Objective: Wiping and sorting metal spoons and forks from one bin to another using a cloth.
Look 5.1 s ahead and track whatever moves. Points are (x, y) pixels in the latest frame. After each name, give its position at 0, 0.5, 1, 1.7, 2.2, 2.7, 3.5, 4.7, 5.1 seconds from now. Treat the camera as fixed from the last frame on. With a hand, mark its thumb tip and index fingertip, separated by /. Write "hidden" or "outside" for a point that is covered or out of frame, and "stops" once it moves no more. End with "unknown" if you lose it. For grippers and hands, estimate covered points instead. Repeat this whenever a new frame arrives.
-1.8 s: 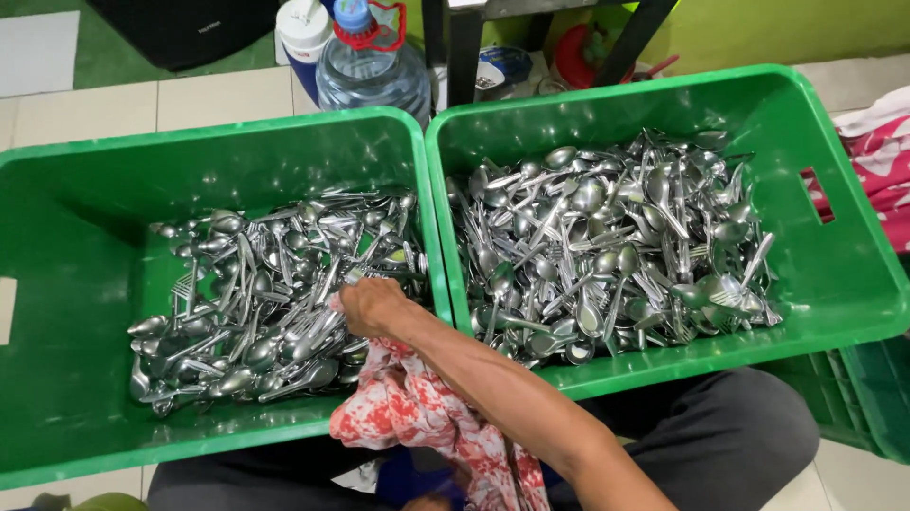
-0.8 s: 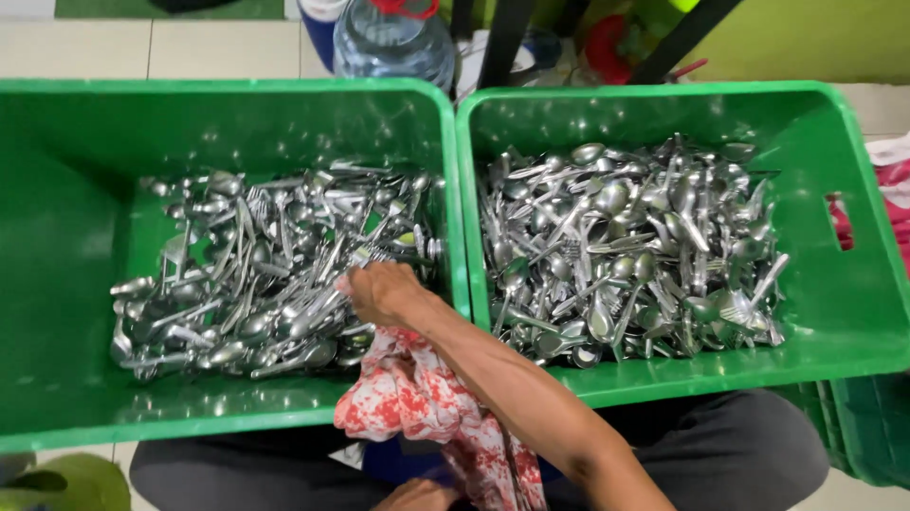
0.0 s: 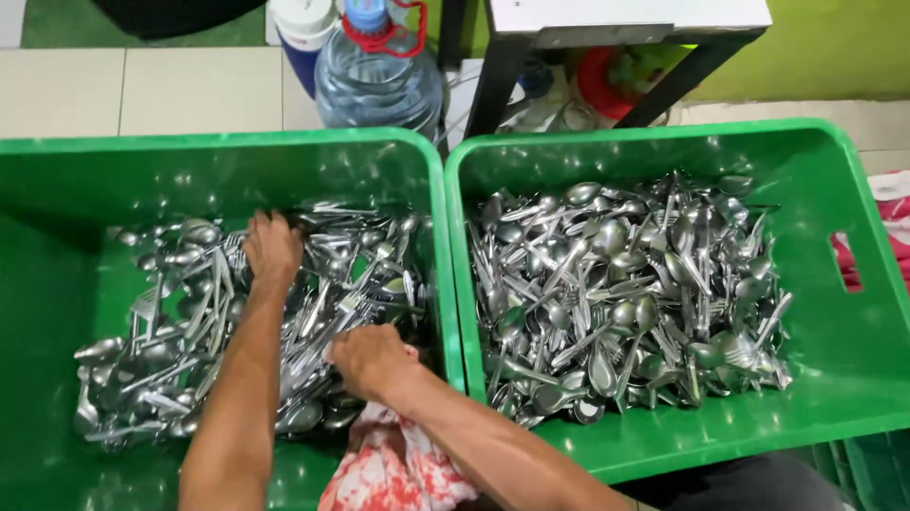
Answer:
red and white patterned cloth: (395, 468) (399, 450) (403, 444) (403, 449) (404, 434) (404, 426) (403, 431) (408, 442) (404, 431)
metal spoon: hidden hidden hidden (277, 243) (326, 267) (341, 256) (385, 258) (343, 298) (284, 300)
left hand: (294, 234)/(272, 212) (267, 211)/(269, 216) (280, 237)/(295, 245) (298, 244)/(319, 235) (326, 279)/(343, 283) (321, 276)/(337, 274) (382, 316)/(360, 259) (316, 243)/(344, 224) (247, 235)/(258, 218)
right hand: (346, 368)/(349, 356) (337, 296)/(340, 286) (325, 287)/(306, 265) (324, 312)/(335, 312) (343, 265)/(345, 252) (382, 228)/(385, 220) (385, 231)/(385, 234) (323, 286)/(337, 306) (363, 263)/(347, 277)

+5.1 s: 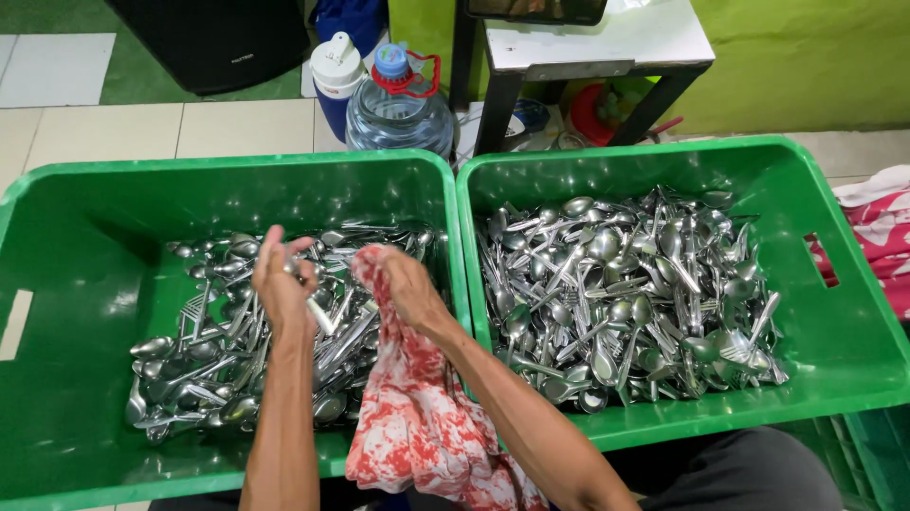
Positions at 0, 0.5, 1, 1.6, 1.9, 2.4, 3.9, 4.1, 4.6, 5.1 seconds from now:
red and white patterned cloth: (417, 412) (426, 432) (417, 416) (417, 420) (421, 420) (418, 421) (419, 420) (414, 411) (424, 438) (416, 428)
metal spoon: (310, 298) (344, 303) (381, 309) (340, 284) (314, 279) (319, 284) (379, 306) (338, 288) (341, 271) (312, 266)
left hand: (281, 239)/(290, 227) (326, 239)/(368, 227) (359, 251)/(375, 229) (304, 237)/(334, 247) (272, 239)/(302, 242) (279, 235)/(298, 227) (361, 245)/(389, 227) (336, 248)/(332, 217) (303, 244)/(334, 229) (258, 241)/(271, 234)
right hand: (381, 260)/(366, 274) (354, 284)/(346, 273) (397, 247)/(394, 234) (355, 295)/(347, 302) (341, 323)/(338, 322) (344, 307)/(339, 318) (383, 254)/(378, 257) (387, 250)/(377, 239) (346, 303)/(326, 282) (355, 306)/(364, 300)

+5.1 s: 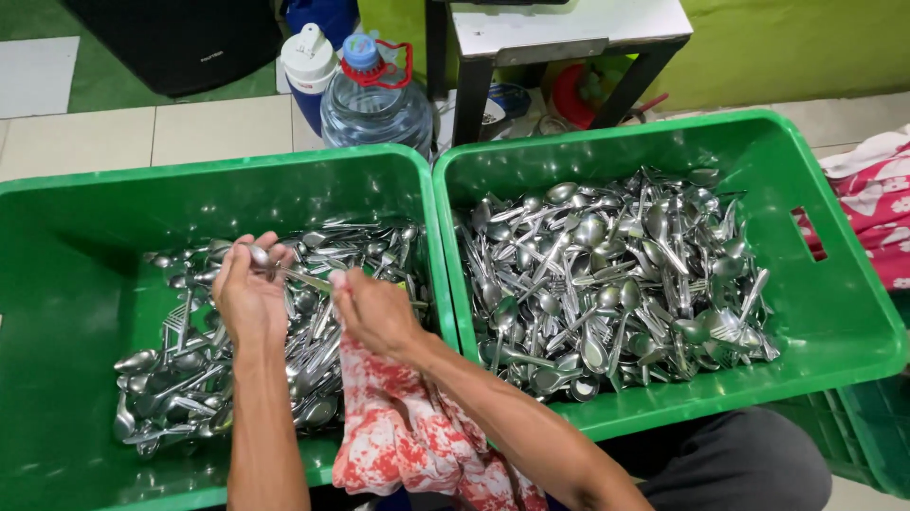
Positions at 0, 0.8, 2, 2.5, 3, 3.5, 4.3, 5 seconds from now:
red and white patterned cloth: (405, 429) (410, 432) (404, 401) (408, 412) (428, 450) (405, 420) (400, 408) (400, 414)
metal spoon: (291, 271) (318, 263) (334, 256) (311, 263) (419, 190) hidden hidden hidden
left hand: (235, 249)/(248, 240) (272, 250)/(288, 232) (338, 271)/(343, 262) (322, 250)/(320, 245) (353, 231)/(355, 210) (236, 270)/(236, 263) (281, 238)/(283, 233) (254, 231)/(256, 219)
right hand: (337, 309)/(347, 302) (337, 299)/(336, 275) (383, 240)/(391, 225) (331, 307)/(333, 296) (352, 355)/(356, 345) (346, 288)/(348, 293) (344, 299)/(353, 295) (350, 299)/(359, 296)

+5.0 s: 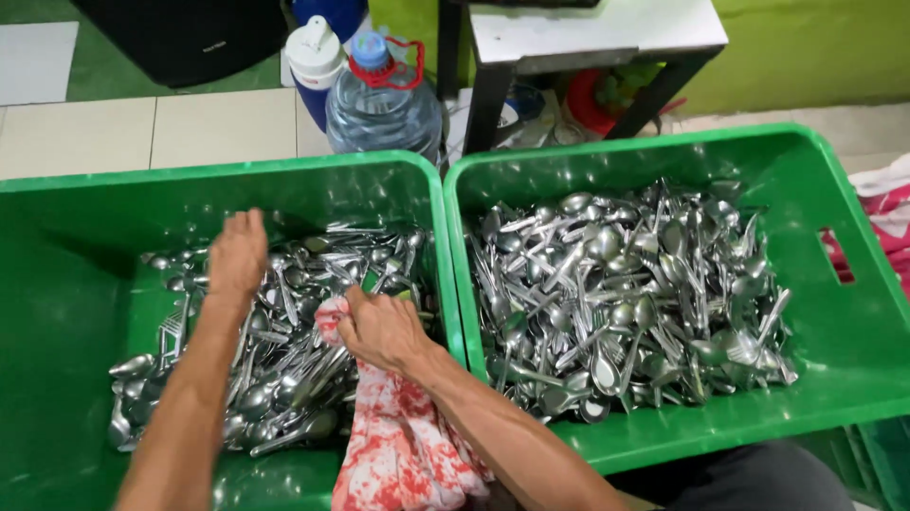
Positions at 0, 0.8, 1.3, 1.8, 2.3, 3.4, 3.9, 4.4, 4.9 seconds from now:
red and white patterned cloth: (398, 443) (413, 439) (406, 430) (404, 433) (411, 428) (421, 430) (417, 440) (422, 427) (415, 428)
metal spoon: hidden (299, 260) (283, 254) (241, 265) (267, 267) (299, 265) (340, 289) (364, 286) (316, 271)
left hand: (256, 240)/(258, 227) (289, 302)/(297, 300) (322, 287)/(334, 300) (303, 288)/(304, 312) (313, 287)/(314, 312) (299, 292)/(325, 287) (328, 300)/(347, 322) (339, 316)/(346, 336) (309, 304)/(329, 305)
right hand: (350, 322)/(360, 317) (370, 299)/(358, 282) (358, 280)/(349, 272) (342, 311)/(347, 296) (379, 275)/(363, 276) (381, 266)/(388, 255) (357, 276)/(344, 259) (390, 240)/(388, 238) (401, 248)/(395, 223)

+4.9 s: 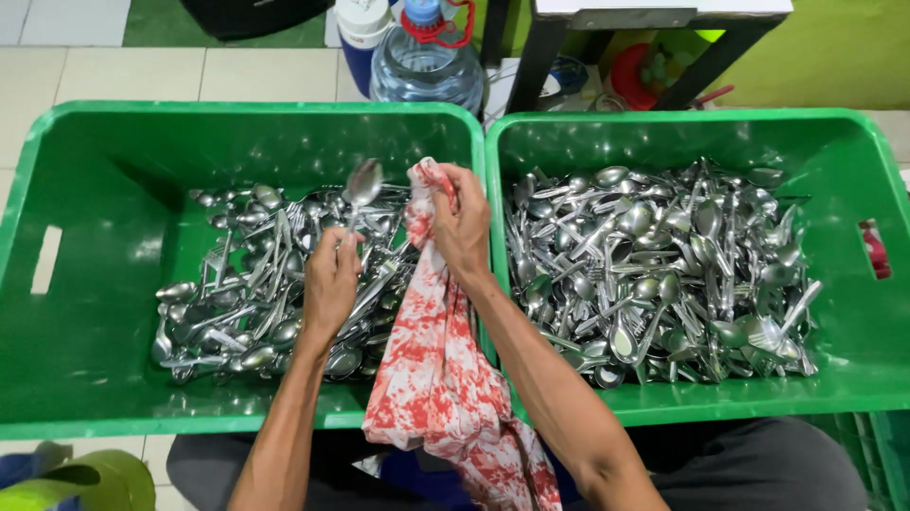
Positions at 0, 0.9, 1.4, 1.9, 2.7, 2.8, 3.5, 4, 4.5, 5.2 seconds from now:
red and white patterned cloth: (438, 369) (440, 378) (439, 365) (434, 366) (446, 373) (445, 379) (433, 378) (436, 381) (435, 379) (433, 402)
metal spoon: (355, 210) (397, 229) (381, 213) (389, 209) (397, 211) (400, 222) (391, 209) (402, 215) (387, 216) (362, 235)
left hand: (348, 242)/(365, 245) (382, 249)/(396, 268) (370, 242)/(390, 261) (375, 239)/(397, 258) (385, 248)/(398, 264) (386, 246)/(400, 264) (388, 247)/(402, 277) (381, 240)/(381, 234) (375, 240)/(372, 228) (336, 193)/(371, 209)
right hand: (439, 196)/(435, 170) (415, 197)/(417, 184) (455, 183)/(456, 157) (405, 202)/(402, 198) (413, 201)/(416, 198) (416, 200)/(418, 196) (399, 221)/(392, 239) (390, 217)/(402, 241) (397, 220)/(383, 243) (370, 263)/(377, 276)

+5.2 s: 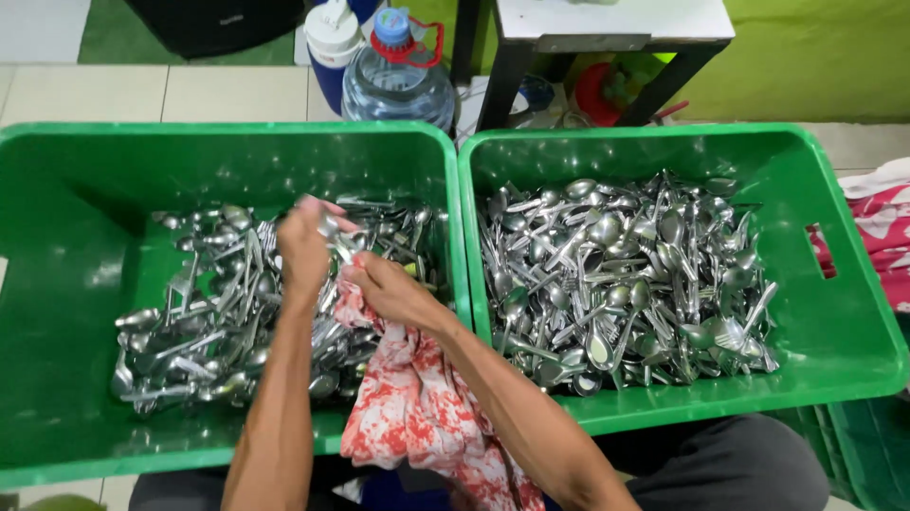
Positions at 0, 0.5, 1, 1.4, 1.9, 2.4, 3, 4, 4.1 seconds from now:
red and white patterned cloth: (415, 405) (416, 395) (424, 389) (428, 383) (428, 378) (420, 381) (416, 403) (415, 409) (418, 413)
metal spoon: (338, 241) (305, 202) (384, 237) (390, 230) (398, 224) (391, 221) (318, 261) stops
left hand: (311, 200)/(347, 215) (300, 212)/(322, 204) (372, 245)/(384, 260) (377, 241)/(395, 257) (380, 236)/(396, 254) (393, 237)/(384, 277) (277, 210)/(296, 193) (290, 220)/(314, 206) (274, 217)/(300, 209)
right hand: (348, 268)/(355, 281) (350, 273)/(354, 272) (391, 216)/(386, 204) (410, 206)/(412, 197) (441, 193)/(450, 167) (384, 217)/(391, 232) (340, 281)/(348, 305) (324, 287)/(325, 280) (327, 293)/(326, 288)

